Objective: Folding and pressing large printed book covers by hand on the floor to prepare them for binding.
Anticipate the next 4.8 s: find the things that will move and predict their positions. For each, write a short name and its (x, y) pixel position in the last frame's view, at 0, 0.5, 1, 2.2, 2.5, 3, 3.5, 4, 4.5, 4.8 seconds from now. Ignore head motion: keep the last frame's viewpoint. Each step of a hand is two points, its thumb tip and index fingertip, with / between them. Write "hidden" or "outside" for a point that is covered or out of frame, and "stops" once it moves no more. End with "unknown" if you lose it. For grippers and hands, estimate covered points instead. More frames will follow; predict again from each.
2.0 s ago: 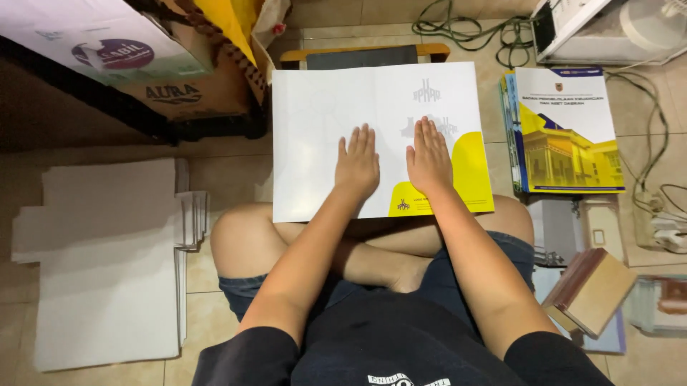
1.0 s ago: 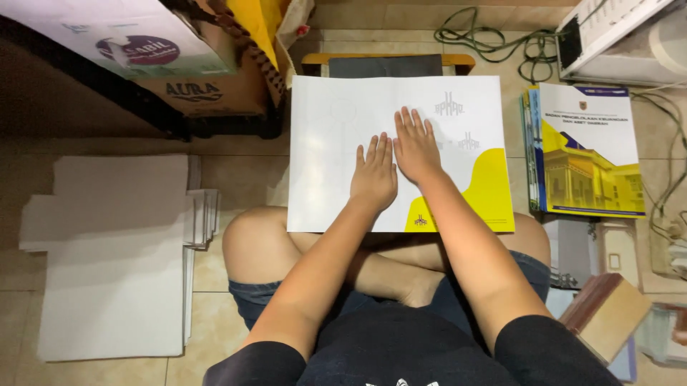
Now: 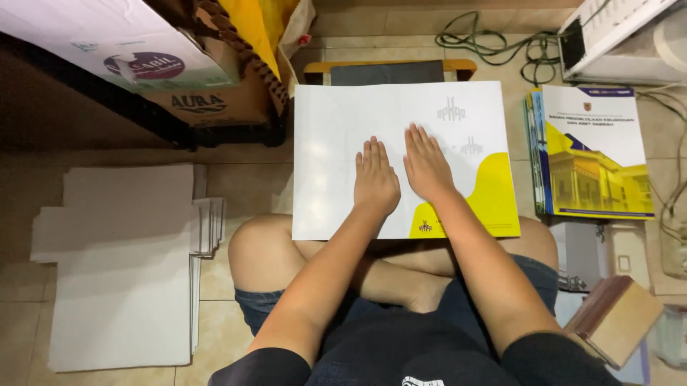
yellow and white printed cover: (596, 150) (596, 150) (596, 150) (596, 150) (596, 150) (596, 150) (591, 151) (591, 150) (588, 133) (488, 167)
left hand: (388, 169)/(380, 146) (403, 160)/(395, 136) (401, 142)/(399, 120) (405, 192)/(402, 167) (406, 193)/(403, 168) (380, 170)/(378, 145) (377, 172)/(370, 151) (375, 172)/(369, 151) (376, 173)/(369, 152) (389, 176)/(382, 154)
right hand: (406, 156)/(406, 132) (418, 181)/(422, 160) (417, 180)/(422, 159) (425, 182)/(431, 157) (530, 233)/(538, 221) (543, 205)/(546, 198) (543, 200)/(563, 197) (549, 200)/(555, 201) (589, 179)/(585, 179) (444, 217)/(446, 205)

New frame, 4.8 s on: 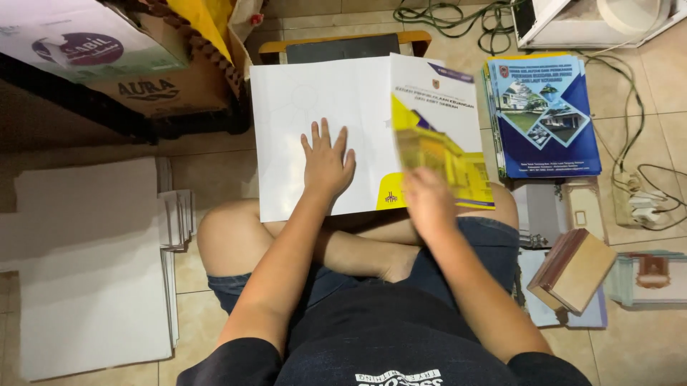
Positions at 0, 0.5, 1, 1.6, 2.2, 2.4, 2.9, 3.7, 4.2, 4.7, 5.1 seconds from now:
yellow and white printed cover: (440, 131) (435, 133) (424, 131) (418, 130) (416, 130) (416, 128) (413, 124) (357, 136) stops
left hand: (350, 150)/(342, 129) (361, 161)/(359, 139) (370, 166)/(359, 140) (373, 169)/(366, 142) (373, 172)/(364, 140) (373, 172)/(364, 141) (371, 171)/(363, 140) (242, 130)/(240, 115) (350, 141)/(347, 119) (345, 140)/(339, 117) (343, 141)/(337, 118)
right hand: (407, 186)/(408, 174) (469, 181)/(487, 177) (482, 167)/(491, 147) (473, 169)/(481, 148) (472, 169)/(479, 147) (471, 170)/(476, 147) (428, 145)/(414, 138) (361, 167)/(362, 143) (364, 158)/(359, 136) (366, 166)/(356, 144) (356, 100)/(349, 77)

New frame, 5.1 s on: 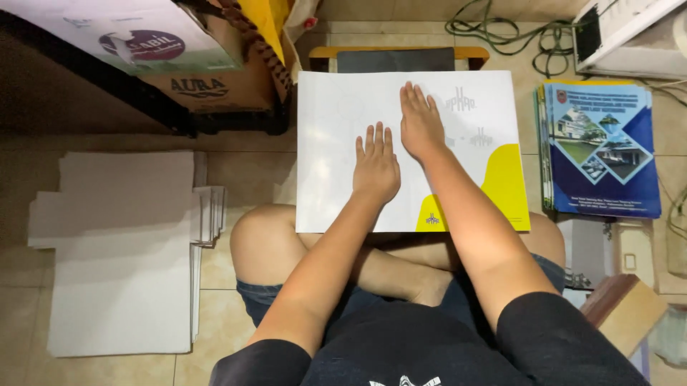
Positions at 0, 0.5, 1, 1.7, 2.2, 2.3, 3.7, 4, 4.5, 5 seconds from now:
right hand: (407, 115)/(402, 91) (408, 175)/(405, 150) (396, 108)/(402, 84) (394, 106)/(401, 80) (402, 178)/(405, 149) (402, 169)/(403, 141) (413, 177)/(407, 152) (412, 163)/(405, 137) (411, 141)/(402, 114) (413, 189)/(404, 162)

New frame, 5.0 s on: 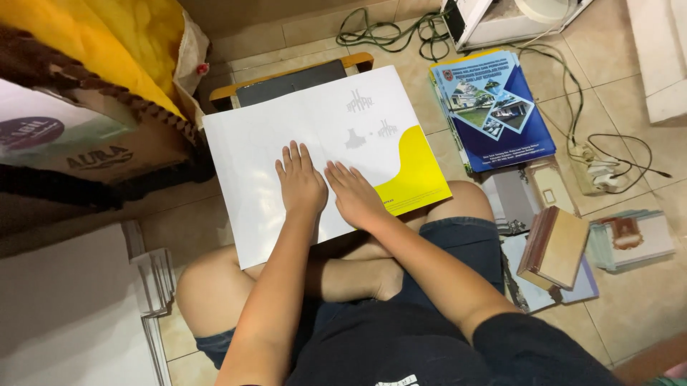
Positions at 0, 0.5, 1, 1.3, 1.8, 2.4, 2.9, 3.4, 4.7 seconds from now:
left hand: (311, 170)/(303, 148) (310, 172)/(302, 149) (310, 171)/(301, 147) (309, 171)/(301, 148) (308, 170)/(301, 148) (349, 197)/(338, 176) (319, 105)/(307, 90) (339, 188)/(333, 167) (321, 183)/(313, 163)
right hand: (341, 194)/(326, 172) (313, 126)/(305, 103) (344, 204)/(330, 184) (334, 176)/(321, 156) (322, 145)/(316, 125) (357, 168)/(353, 148) (359, 165)/(356, 147) (356, 168)/(354, 149) (314, 119)/(301, 101)

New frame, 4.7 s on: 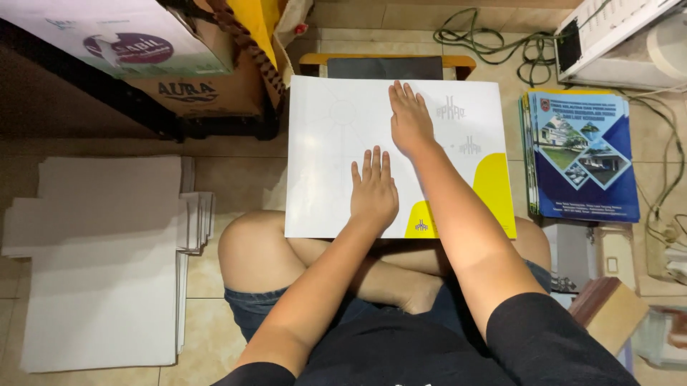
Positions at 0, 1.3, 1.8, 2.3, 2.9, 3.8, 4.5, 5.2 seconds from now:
blue printed cover with building photos: (582, 155) (582, 155) (582, 155) (582, 155) (582, 155) (582, 155) (582, 155) (479, 153)
left hand: (389, 180)/(385, 156) (389, 179)/(385, 154) (407, 165)/(387, 147) (404, 119)/(396, 96) (410, 133)/(403, 110) (400, 192)/(400, 169) stops
right hand: (398, 112)/(391, 89) (396, 151)/(394, 127) (429, 177)/(425, 159) (429, 176)/(426, 159) (431, 175)/(428, 158) (499, 186)/(499, 174) (538, 195)/(551, 195) (463, 201)/(462, 207)

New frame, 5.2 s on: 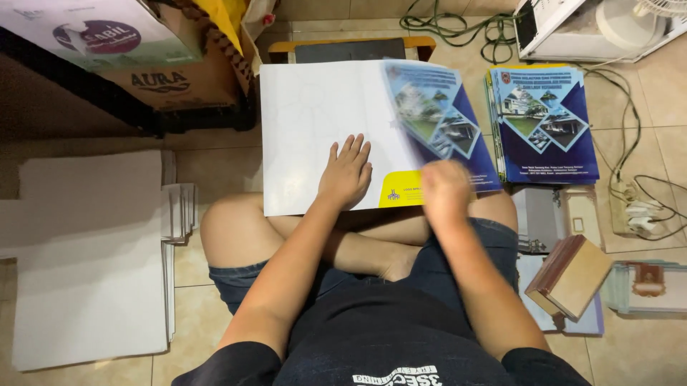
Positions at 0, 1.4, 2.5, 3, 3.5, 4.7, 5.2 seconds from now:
blue printed cover with building photos: (440, 124) (423, 133) (425, 124) (400, 128) (367, 132) stops
left hand: (370, 164)/(368, 144) (375, 171)/(370, 144) (371, 168)/(367, 143) (343, 145)/(353, 130) (241, 126)/(231, 104) (354, 137)/(349, 116) (354, 137)/(348, 116)
right hand: (427, 170)/(426, 176) (482, 177)/(487, 171) (457, 148)/(450, 149) (386, 163)/(386, 174) (371, 176)/(371, 154) (367, 162)/(364, 140) (360, 136)/(360, 113)

